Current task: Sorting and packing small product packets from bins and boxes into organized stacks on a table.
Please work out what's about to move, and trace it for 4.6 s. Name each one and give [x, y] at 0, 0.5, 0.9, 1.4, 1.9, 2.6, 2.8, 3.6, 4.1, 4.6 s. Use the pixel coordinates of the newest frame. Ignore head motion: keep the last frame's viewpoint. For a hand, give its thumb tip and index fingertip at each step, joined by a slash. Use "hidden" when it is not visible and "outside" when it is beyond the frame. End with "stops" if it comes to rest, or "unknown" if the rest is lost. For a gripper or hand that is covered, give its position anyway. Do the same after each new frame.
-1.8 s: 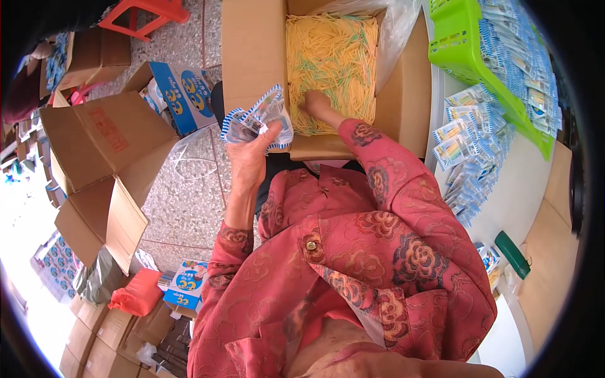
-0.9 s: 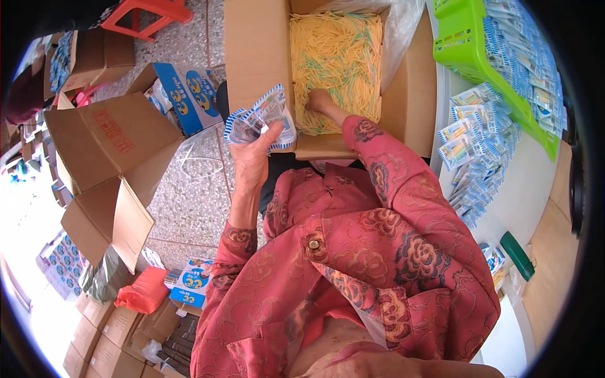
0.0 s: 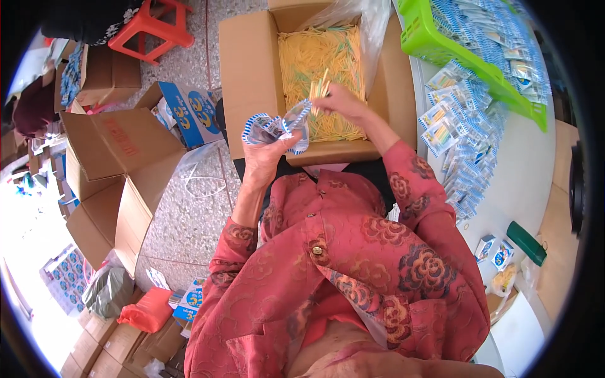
bunch of blue-striped clear packets: [265, 130] [292, 127] [301, 125] [316, 125] [365, 116] [391, 123] [400, 124] [411, 121] [394, 116] [373, 114]
blue-striped clear packet: [297, 123] [320, 129] [331, 124] [346, 128] [396, 133] [412, 144] [419, 146] [429, 144] [418, 138] [403, 132]
bundle of yellow and green sticks: [320, 92] [351, 91] [356, 81] [384, 92] [481, 118] [481, 154] [484, 162] [490, 135] [488, 127] [470, 111]
left hand: [298, 133]/[282, 127] [317, 135]/[308, 126] [327, 132]/[323, 126] [343, 138]/[333, 131] [394, 144]/[388, 117] [415, 154]/[412, 124] [420, 156]/[419, 128] [431, 150]/[429, 130] [416, 130]/[415, 117] [403, 140]/[397, 120]
right hand: [312, 105]/[314, 105] [337, 108]/[340, 104] [339, 100]/[347, 98] [372, 102]/[372, 102] [457, 122]/[459, 112] [457, 157]/[465, 150] [462, 165]/[469, 157] [470, 146]/[476, 139] [466, 136]/[470, 129] [448, 126]/[450, 119]

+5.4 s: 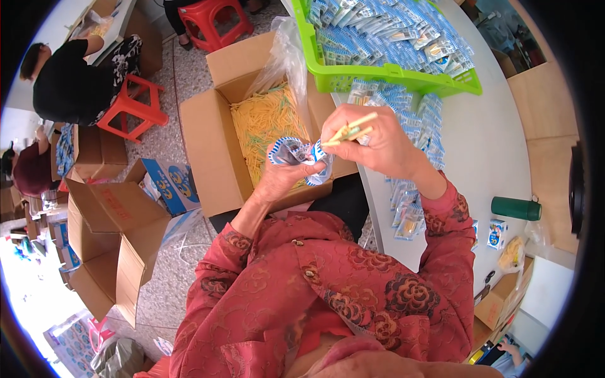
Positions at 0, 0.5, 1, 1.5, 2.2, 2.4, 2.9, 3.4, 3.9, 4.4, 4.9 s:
bunch of blue-striped clear packets: [289, 153] [293, 152] [285, 148] [282, 145] [239, 144] [229, 143] [256, 145] [276, 152] [281, 147] [277, 155] [262, 167]
blue-striped clear packet: [319, 161] [323, 154] [317, 153] [317, 150] [278, 139] [266, 135] [314, 91] [440, 53] [431, 47] hidden hidden
blue-striped clear packet: hidden hidden hidden hidden hidden hidden hidden hidden hidden [293, 166] [277, 169]
bundle of yellow and green sticks: [348, 131] [337, 108] [336, 113] [330, 117] [273, 125] [266, 132] [315, 99] hidden hidden hidden hidden
left hand: [319, 163]/[313, 148] [316, 151]/[316, 147] [313, 153]/[311, 146] [310, 148]/[308, 134] [264, 140]/[260, 126] [251, 137]/[247, 124] [252, 133]/[264, 127] [274, 141]/[283, 137] [290, 143]/[293, 139] [297, 156]/[292, 149] [277, 168]/[277, 160]
right hand: [331, 148]/[331, 140] [324, 129]/[327, 123] [323, 138]/[324, 131] [318, 137]/[318, 125] [278, 107]/[266, 105] [272, 108]/[259, 98] [337, 81]/[338, 81] [448, 49]/[450, 48] [441, 37]/[450, 29] [295, 157]/[295, 136] [283, 151]/[282, 143]

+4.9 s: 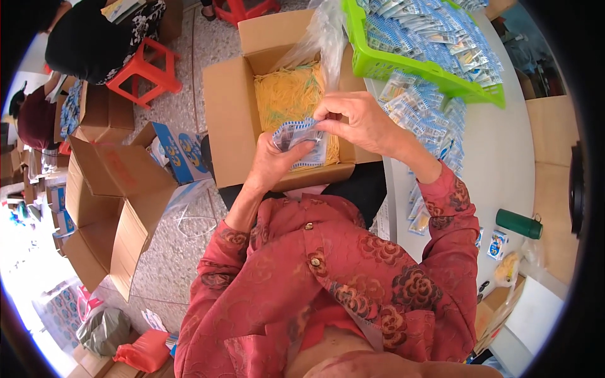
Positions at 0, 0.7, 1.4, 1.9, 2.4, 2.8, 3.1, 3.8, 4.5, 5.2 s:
bunch of blue-striped clear packets: [295, 141] [240, 125] [225, 150] [222, 167] [225, 166] [223, 166] [227, 166] [253, 167] [280, 167] [281, 157]
blue-striped clear packet: [312, 145] [265, 135] [248, 147] [243, 165] [247, 163] [245, 163] [249, 163] [277, 169] [302, 164] [304, 162]
bundle of yellow and green sticks: hidden hidden hidden hidden hidden hidden [306, 137] [301, 119] [315, 133] [308, 132]
left hand: [311, 144]/[311, 135] [265, 128]/[261, 124] [251, 148]/[241, 137] [244, 165]/[234, 156] [248, 165]/[238, 157] [247, 163]/[238, 155] [250, 165]/[240, 155] [278, 169]/[266, 165] [300, 169]/[290, 169] [307, 163]/[304, 151]
right hand: [322, 126]/[323, 118] [277, 130]/[273, 126] [258, 112]/[258, 115] [287, 153]/[292, 150] [286, 152]/[286, 151] [288, 155]/[293, 149] [295, 140]/[298, 138] [292, 125]/[293, 125] [303, 147]/[302, 141] [309, 146]/[305, 130]

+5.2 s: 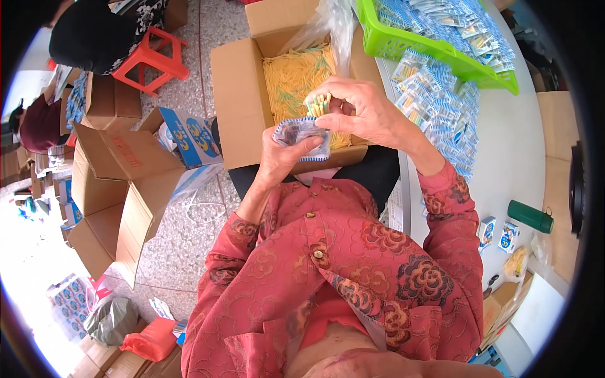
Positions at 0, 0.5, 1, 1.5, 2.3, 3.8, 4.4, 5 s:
bunch of blue-striped clear packets: [290, 134] [288, 127] [277, 111] [298, 118] [315, 133] [317, 130] [303, 122] [282, 108]
blue-striped clear packet: [315, 140] [320, 130] [311, 114] [378, 81] [473, 42] hidden hidden hidden
bundle of yellow and green sticks: [319, 106] [319, 103] [312, 120] [376, 90] hidden hidden hidden hidden
left hand: [317, 140]/[315, 128] [319, 133]/[316, 118] [300, 110]/[299, 98] [308, 106]/[318, 99] [317, 127]/[319, 122] [326, 134]/[321, 130] [311, 132]/[308, 130] [291, 111]/[290, 110]
right hand: [320, 119]/[315, 104] [327, 92]/[309, 76] [335, 112]/[319, 80] [398, 77]/[393, 74] [484, 39]/[483, 39] [323, 126]/[323, 116] [320, 125]/[311, 105] [295, 103]/[295, 92]

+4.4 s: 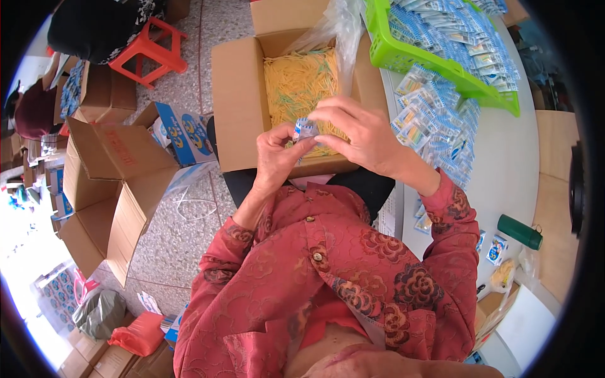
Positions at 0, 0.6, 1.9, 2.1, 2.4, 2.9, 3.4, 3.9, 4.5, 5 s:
bunch of blue-striped clear packets: [305, 132] [286, 118] [243, 128] [232, 138] [231, 147] [235, 152] [234, 148] [237, 145] [237, 146] [241, 147]
left hand: [312, 142]/[309, 139] [294, 120]/[293, 119] [254, 134]/[250, 126] [239, 142]/[235, 134] [239, 151]/[235, 143] [241, 155]/[238, 151] [242, 151]/[239, 147] [244, 150]/[239, 145] stops
right hand: [323, 138]/[317, 117] [301, 114]/[302, 104] [252, 96]/[252, 95] [274, 105]/[277, 107] [284, 135]/[286, 137] [276, 140]/[285, 141] [277, 149]/[284, 148] stops

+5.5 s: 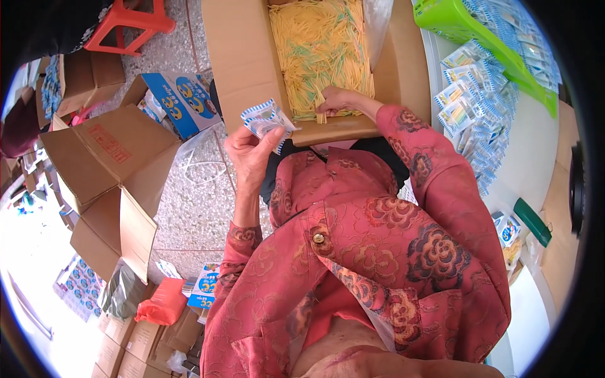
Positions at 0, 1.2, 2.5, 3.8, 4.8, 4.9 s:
bunch of blue-striped clear packets: [268, 122] [282, 133] [258, 129] [298, 116] stops
bundle of yellow sticks: [321, 107] [318, 96] [245, 59] [307, 87] [305, 96] [303, 97]
left hand: [278, 131]/[273, 122] [291, 143]/[288, 135] [268, 137]/[264, 130] [304, 126]/[296, 120] [313, 126]/[304, 115] [310, 125]/[303, 113]
right hand: [315, 113]/[320, 111] [309, 98]/[307, 100] [237, 66]/[237, 62] [293, 93]/[287, 91] [291, 116]/[287, 111] [292, 117]/[289, 112]

